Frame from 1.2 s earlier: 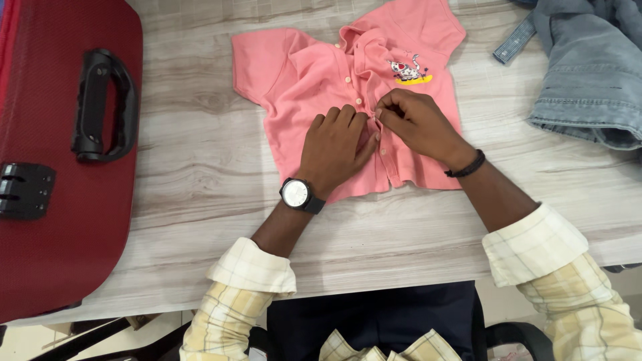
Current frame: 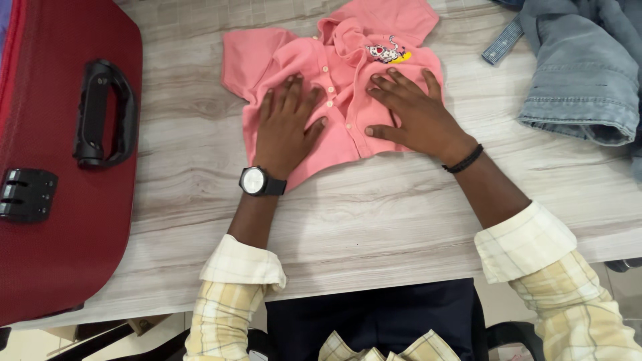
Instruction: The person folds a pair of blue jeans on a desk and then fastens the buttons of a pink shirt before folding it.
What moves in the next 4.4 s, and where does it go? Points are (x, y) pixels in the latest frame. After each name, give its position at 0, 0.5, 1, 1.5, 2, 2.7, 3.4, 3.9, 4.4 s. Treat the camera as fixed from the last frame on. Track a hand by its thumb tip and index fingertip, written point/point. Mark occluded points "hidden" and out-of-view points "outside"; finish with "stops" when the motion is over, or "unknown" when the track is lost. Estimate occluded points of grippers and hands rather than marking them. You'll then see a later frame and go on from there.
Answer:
pink button-up shirt: (339, 85) (349, 75) (352, 77) (353, 81) (354, 82) (353, 80) (352, 91) (354, 96) (355, 88)
left hand: (328, 124)/(321, 86) (351, 139)/(344, 106) (341, 147)/(348, 112) (348, 144)/(355, 120) (349, 146)/(355, 129) (347, 133)/(342, 128) (121, 112)/(128, 102) (276, 108)/(271, 87) (336, 123)/(327, 81)
right hand: (368, 134)/(371, 89) (378, 119)/(385, 79) (383, 115)/(379, 83) (369, 131)/(366, 116) (374, 126)/(376, 115) (391, 113)/(386, 105) (556, 51)/(550, 49) (421, 90)/(423, 59) (375, 120)/(373, 85)

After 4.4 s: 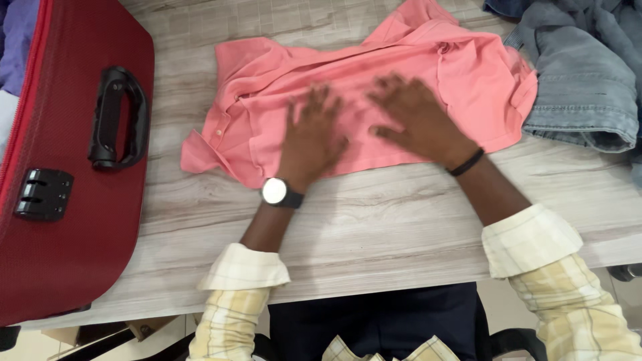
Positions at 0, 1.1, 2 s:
pink button-up shirt: (359, 98) (386, 146) (344, 149)
left hand: (340, 131)/(333, 91) (409, 58)/(401, 48) (315, 130)/(325, 74)
right hand: (378, 129)/(376, 95) (392, 104)/(418, 45) (390, 135)/(380, 111)

